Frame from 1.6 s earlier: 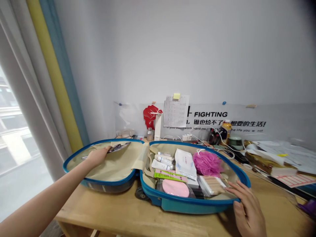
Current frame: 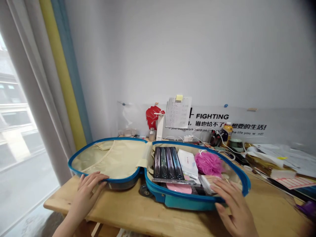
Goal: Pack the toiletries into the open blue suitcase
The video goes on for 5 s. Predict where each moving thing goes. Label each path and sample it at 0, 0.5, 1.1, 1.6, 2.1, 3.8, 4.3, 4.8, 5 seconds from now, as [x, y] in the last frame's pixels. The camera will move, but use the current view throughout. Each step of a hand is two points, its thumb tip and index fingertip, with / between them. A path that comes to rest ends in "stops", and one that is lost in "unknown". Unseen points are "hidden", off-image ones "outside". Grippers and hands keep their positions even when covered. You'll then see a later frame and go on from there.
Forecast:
blue suitcase: [151, 172] [160, 174] [195, 178] [199, 177] [197, 176] [188, 167] stops
pack of makeup brushes: [168, 165] [168, 165] [212, 169] [219, 171] [220, 169] [144, 154] stops
white wet wipes pack: [188, 164] [188, 164] [188, 164] [188, 164] hidden hidden hidden [221, 149] [174, 139]
left hand: [103, 183]/[107, 180] [118, 186]/[120, 187] [164, 197]/[170, 195] [144, 196]/[151, 187] [130, 187]/[134, 182] [129, 188]/[133, 183] [128, 188]/[132, 182] [129, 188]/[133, 183] [129, 187]/[130, 174]
right hand: [216, 203]/[211, 188] [224, 211]/[218, 201] [206, 165]/[212, 161] [207, 165]/[216, 159] [214, 151]/[216, 151] [166, 141]/[169, 141] unknown

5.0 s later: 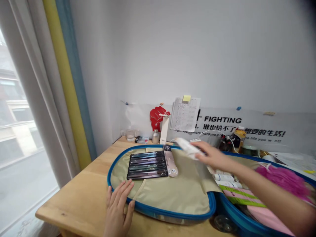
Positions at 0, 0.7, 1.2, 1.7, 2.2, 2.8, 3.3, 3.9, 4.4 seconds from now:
white wet wipes pack: [190, 148] [133, 186] [131, 176] stops
pink bath pouf: [283, 182] [283, 182] [283, 182] [272, 180] [167, 147] [125, 160] stops
green stick sachet: [246, 203] [246, 203] [246, 203] [246, 203] [246, 203] [246, 203] [246, 203] [230, 201] [227, 176]
left hand: [131, 199]/[133, 183] [130, 197]/[132, 180] [130, 198]/[134, 182] [130, 199]/[133, 183] [130, 198]/[134, 184] [132, 200]/[135, 194] [123, 191]/[123, 189] [123, 194]/[126, 182] [123, 194]/[126, 182]
right hand: [196, 155]/[190, 145] [132, 187]/[134, 186] [231, 153]/[241, 153] [267, 172]/[267, 166] [173, 151]/[172, 144] [141, 163]/[140, 149] [228, 167]/[223, 169] [240, 205]/[243, 206] [223, 159]/[227, 164]

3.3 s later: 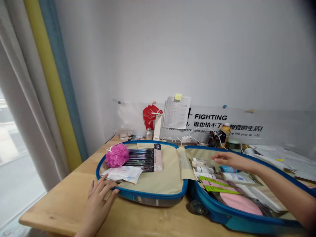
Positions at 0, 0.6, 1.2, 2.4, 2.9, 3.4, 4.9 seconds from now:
green stick sachet: [221, 190] [211, 187] [209, 165] [152, 175] stops
flat pink packet: [217, 185] [217, 185] [217, 185] [217, 185] [212, 183] [183, 161] [150, 178]
left hand: [115, 188]/[116, 187] [116, 192]/[119, 180] stops
right hand: [213, 159]/[210, 161] [223, 192]/[225, 192] [209, 152]/[212, 156] [215, 182]/[213, 177] [221, 186]/[225, 186] [187, 165]/[180, 161] [220, 183]/[218, 182]

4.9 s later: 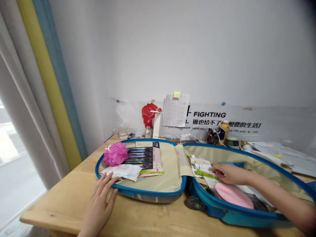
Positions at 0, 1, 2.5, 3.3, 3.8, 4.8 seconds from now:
green stick sachet: [207, 175] [147, 177] [149, 179] stops
small white tube with blue label: [203, 171] [203, 171] [203, 171] [201, 167] [191, 148] [148, 170]
right hand: [218, 179]/[216, 178] [155, 178]/[148, 175] [209, 169]/[206, 165] [203, 168]/[204, 166] [192, 151]/[192, 152] [193, 152]/[194, 151]

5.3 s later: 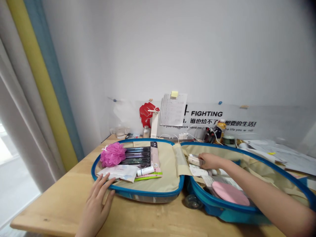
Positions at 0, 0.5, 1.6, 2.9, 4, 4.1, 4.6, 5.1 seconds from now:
cream cosmetic bottle: [196, 161] [171, 151] [147, 175] stops
small clear bottle: hidden hidden [196, 157] [158, 167] stops
small white and orange box: hidden hidden hidden hidden [194, 157] [193, 157] [165, 150] [156, 161]
right hand: [197, 164]/[198, 161] [176, 155]/[172, 151] [192, 159]/[192, 156] [160, 153]/[160, 149] [193, 158]/[195, 157] [193, 156]/[194, 155] [169, 148]/[170, 148] [167, 149]/[168, 148]

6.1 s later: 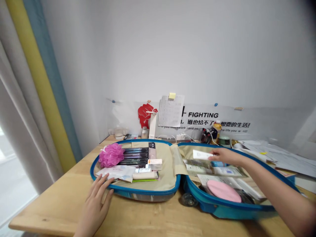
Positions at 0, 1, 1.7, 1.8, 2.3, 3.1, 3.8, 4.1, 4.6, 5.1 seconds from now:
wide white squeeze tube: [203, 155] [157, 157] stops
clear bottle with white cap: [197, 163] [197, 163] [193, 162] [194, 161] [147, 154] [132, 162] stops
white spray bottle: [197, 169] [197, 169] [197, 169] [197, 169] [197, 169] [197, 169] [192, 143] [149, 148] [131, 155] [133, 156]
right hand: [204, 157]/[208, 158] [190, 155]/[190, 153] [192, 163]/[193, 160] [194, 160]/[195, 158] [151, 157]/[150, 151] [179, 148]/[180, 148] [191, 147]/[190, 143] [152, 151]/[150, 145] [131, 157]/[131, 154] [184, 152]/[184, 151]

